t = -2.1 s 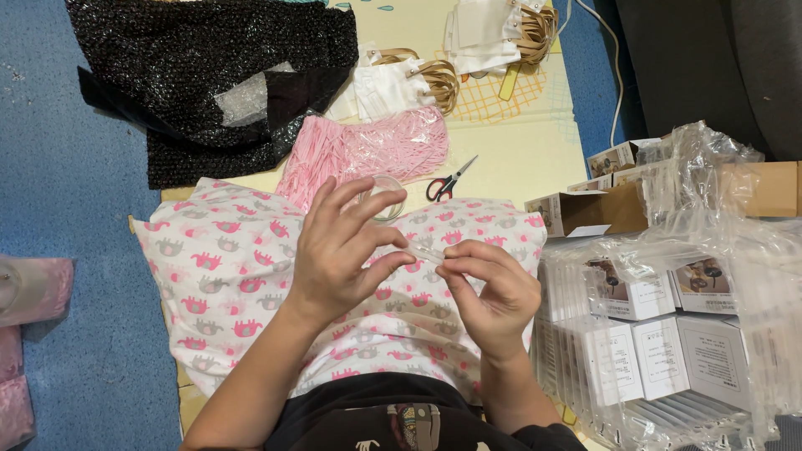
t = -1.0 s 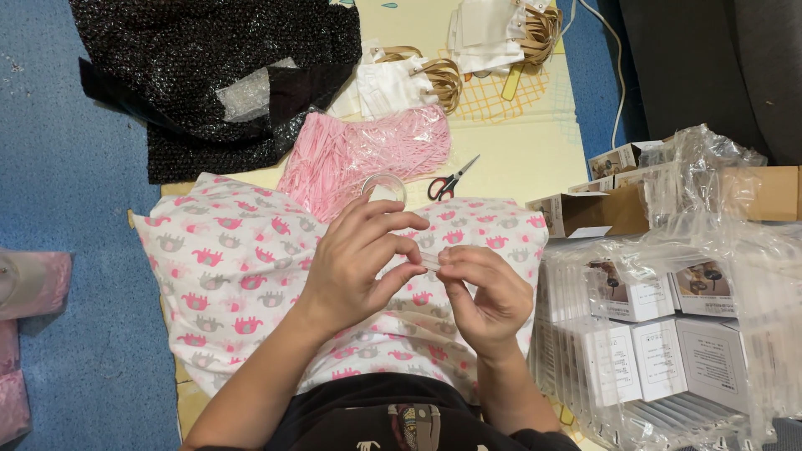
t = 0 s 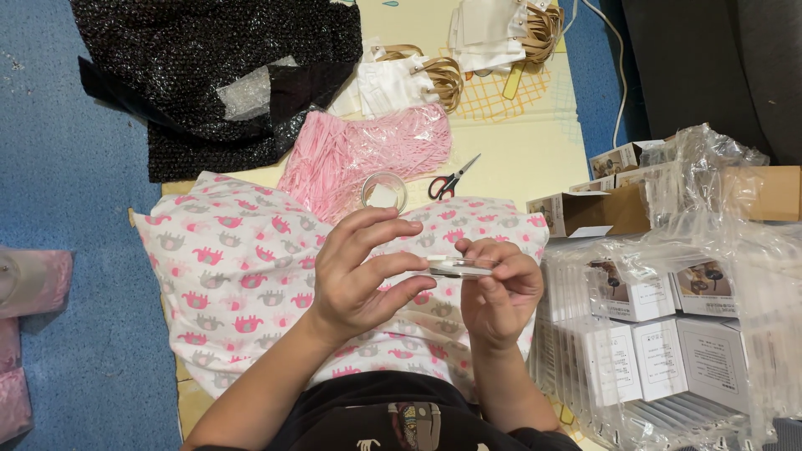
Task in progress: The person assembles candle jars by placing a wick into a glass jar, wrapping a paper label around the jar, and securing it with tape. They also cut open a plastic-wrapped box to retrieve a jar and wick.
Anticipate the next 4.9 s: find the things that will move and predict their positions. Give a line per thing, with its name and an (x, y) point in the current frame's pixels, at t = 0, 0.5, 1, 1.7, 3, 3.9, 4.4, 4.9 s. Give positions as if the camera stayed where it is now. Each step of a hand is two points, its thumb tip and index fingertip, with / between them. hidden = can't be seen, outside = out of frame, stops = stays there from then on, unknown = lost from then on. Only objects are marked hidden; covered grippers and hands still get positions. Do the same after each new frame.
clear round lid with dark stopper: (454, 268) (455, 271) (467, 266) (475, 251) (450, 243) (429, 257) (429, 246) (431, 245)
left hand: (434, 282)/(417, 263) (432, 282)/(413, 264) (442, 288)/(423, 267) (447, 283)/(435, 270) (417, 261)/(401, 246) (395, 255)/(385, 224) (383, 254)/(383, 221) (390, 252)/(378, 206)
right hand: (484, 281)/(498, 274) (488, 286)/(502, 280) (506, 272)/(516, 266) (513, 245)/(508, 238) (484, 260)/(500, 238) (460, 287)/(471, 259) (437, 279)/(437, 284) (436, 281)/(434, 282)

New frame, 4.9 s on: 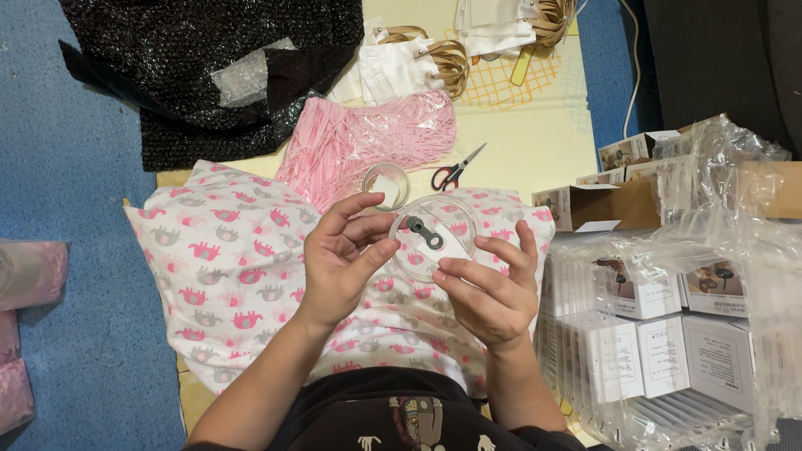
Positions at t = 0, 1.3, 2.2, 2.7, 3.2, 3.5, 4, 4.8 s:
clear round lid with dark stopper: (434, 239) (427, 183) stops
clear glass jar: (385, 187) (380, 201) (405, 253) (412, 263) (409, 253) (409, 260) (409, 257) (423, 250)
white band sleeve: (385, 189) (378, 203) (407, 249) (490, 204) (495, 297) (489, 321) (486, 317) (503, 290)
left hand: (391, 245)/(379, 197) (373, 217)/(366, 171) (379, 228)/(438, 230) (395, 242)/(422, 210) (417, 258)/(389, 188) (401, 271)/(413, 203) (422, 292)/(409, 206) (373, 230)/(438, 233)
right hand: (438, 275)/(436, 276) (379, 223)/(373, 162) (450, 202)/(427, 197) (538, 173)/(542, 160) (481, 241)/(476, 209) (465, 260)/(461, 252) (457, 255)/(457, 244) (480, 210)/(456, 228)

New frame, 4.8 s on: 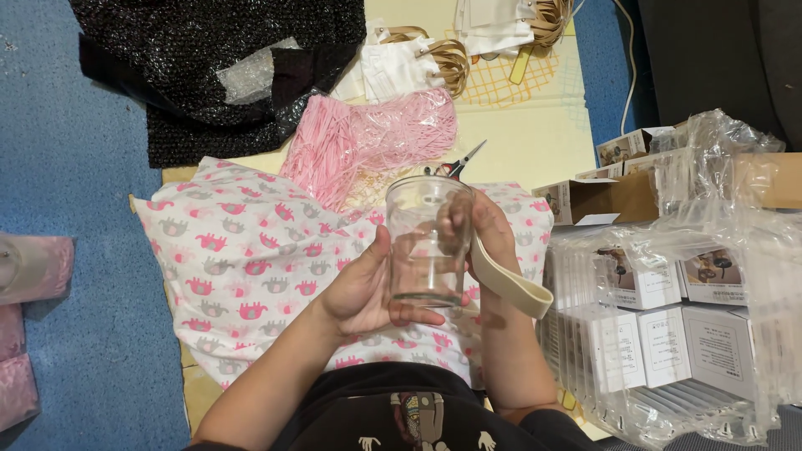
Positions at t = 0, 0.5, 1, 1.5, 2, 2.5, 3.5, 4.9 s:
clear glass jar: (429, 243) (434, 266) (424, 274) (422, 273) (385, 245) (394, 247) (372, 231) (427, 241)
white band sleeve: (509, 282) (508, 305) (498, 350) (494, 349) (441, 252) (434, 272) (435, 243) (424, 293)
left hand: (379, 224)/(443, 227) (423, 307)/(445, 227) (423, 282)/(413, 228) (424, 282)/(407, 230) (368, 273)/(415, 220) (390, 289)/(412, 225) (362, 242)/(393, 208) (408, 212)/(411, 229)
right hand: (485, 204)/(461, 223) (482, 259)/(471, 244) (441, 338)/(469, 290) (440, 331)/(462, 273) (459, 192)/(468, 200) (460, 193)/(459, 206) (465, 198)/(459, 202) (421, 229)/(411, 233)

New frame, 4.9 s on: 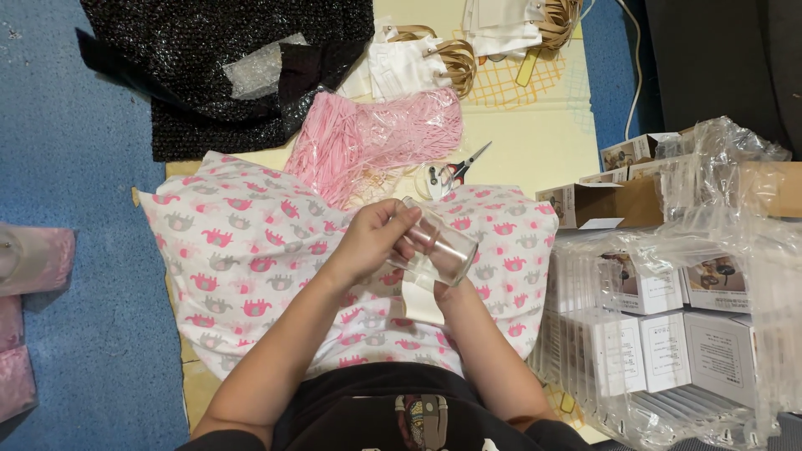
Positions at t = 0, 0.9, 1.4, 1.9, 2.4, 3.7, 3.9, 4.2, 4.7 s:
clear glass jar: (436, 243) (425, 242) (416, 299) (416, 299) (416, 299) (364, 248) (370, 225) (379, 228) (399, 245)
white band sleeve: (424, 293) (422, 292) (448, 243) (449, 242) (453, 237) (447, 276) (437, 294) (427, 254) (428, 259)
left hand: (413, 212)/(415, 229) (404, 222)/(411, 216) (437, 259)/(447, 218) (436, 250)/(443, 224) (440, 257)/(446, 225) (363, 192)/(369, 192) (356, 168)/(362, 163) (366, 179)/(373, 173) (387, 206)/(402, 189)
right hand: (424, 229)/(413, 232) (455, 216)/(437, 218) (479, 214)/(471, 207) (477, 222)/(466, 211) (487, 218)/(478, 203) (454, 256)/(451, 258) (440, 271)/(438, 272) (436, 234)/(432, 233) (433, 218)/(427, 220)

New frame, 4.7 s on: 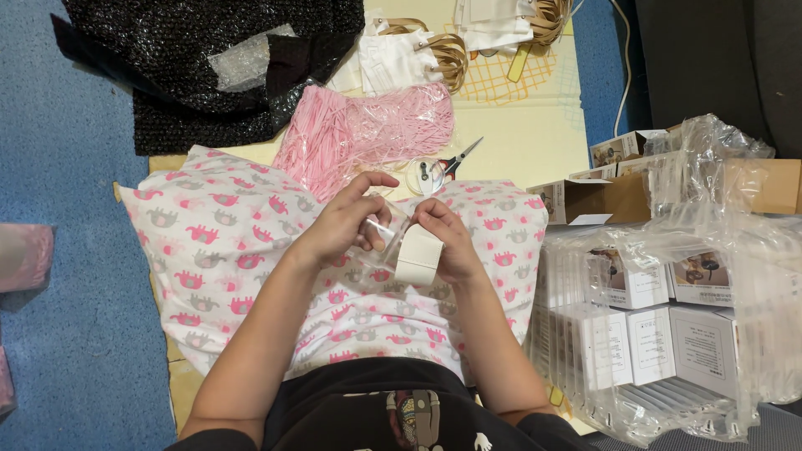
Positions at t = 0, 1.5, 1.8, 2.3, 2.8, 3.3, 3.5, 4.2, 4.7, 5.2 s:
clear glass jar: (388, 242) (407, 260) (409, 275) (402, 279) (403, 281) (404, 287) (404, 289) (403, 284) (405, 285) (401, 295)
white band sleeve: (420, 256) (427, 281) (424, 283) (411, 285) (403, 289) (403, 295) (403, 297) (404, 300) (407, 287) (410, 301)
left hand: (377, 203)/(393, 185) (401, 307)/(406, 187) (400, 304)/(406, 191) (378, 259)/(382, 236) (356, 255)/(367, 255) (365, 257)/(367, 264) (361, 254)/(369, 267) (395, 275)/(381, 273) (378, 243)/(376, 264) (383, 250)/(383, 272)
right hand: (425, 214)/(419, 216) (458, 228)/(413, 202) (459, 235)/(422, 227) (453, 259)/(440, 238) (451, 234)/(426, 245) (433, 238)/(430, 261) (435, 238)/(432, 265) (418, 240)/(435, 264) (462, 229)/(431, 248) (466, 240)/(443, 261)

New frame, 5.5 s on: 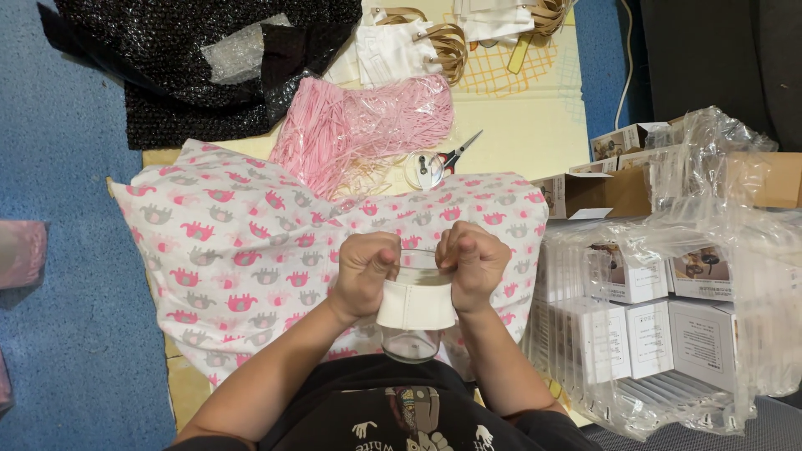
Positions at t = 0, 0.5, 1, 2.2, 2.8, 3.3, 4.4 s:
clear glass jar: (414, 306) (403, 286) (410, 281) (403, 294) (400, 273) (410, 282) (400, 288)
white band sleeve: (416, 304) (406, 289) (414, 284) (404, 287) (408, 291) (414, 278) (403, 279)
left hand: (389, 251)/(386, 273) (393, 279)/(398, 257) (420, 244)/(392, 254) (367, 233)/(371, 262) (440, 276)/(400, 270) (416, 242)/(403, 252) (390, 255)/(386, 252)
right hand: (473, 239)/(449, 263) (466, 250)/(446, 269) (477, 262)/(454, 241) (476, 244)/(431, 252) (451, 248)/(438, 258) (477, 247)/(435, 247) (433, 284)/(436, 263)

